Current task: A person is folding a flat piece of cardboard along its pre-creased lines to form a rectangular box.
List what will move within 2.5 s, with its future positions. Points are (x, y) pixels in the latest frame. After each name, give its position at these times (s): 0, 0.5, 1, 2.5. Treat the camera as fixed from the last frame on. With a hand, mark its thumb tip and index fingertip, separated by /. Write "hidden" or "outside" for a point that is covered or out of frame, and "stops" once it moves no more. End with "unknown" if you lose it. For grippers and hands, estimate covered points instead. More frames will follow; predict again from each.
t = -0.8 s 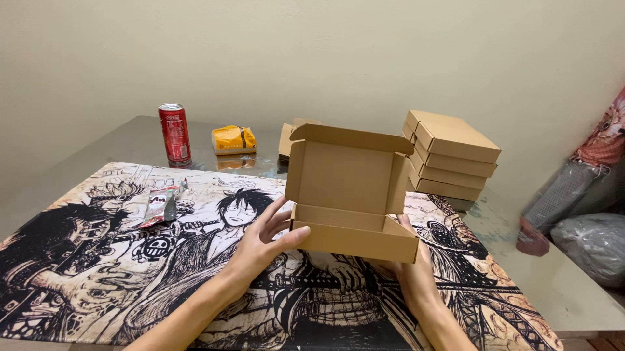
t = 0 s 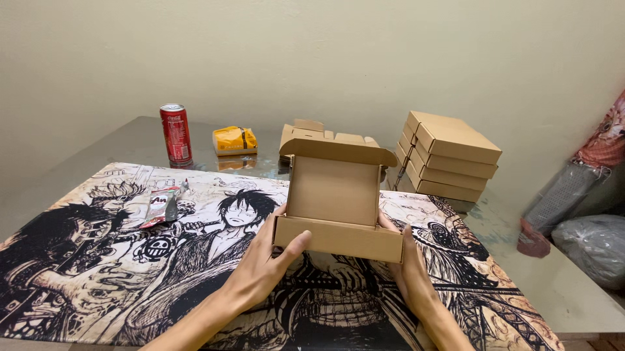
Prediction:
brown cardboard mailer box: (338, 212) (336, 213) (336, 226) (330, 233)
left hand: (304, 237)/(279, 201) (310, 244)/(263, 207) (306, 236)/(277, 202) (295, 222)/(279, 192)
right hand: (410, 230)/(381, 212) (406, 229)/(379, 225) (407, 231)/(376, 243) (372, 241)/(394, 205)

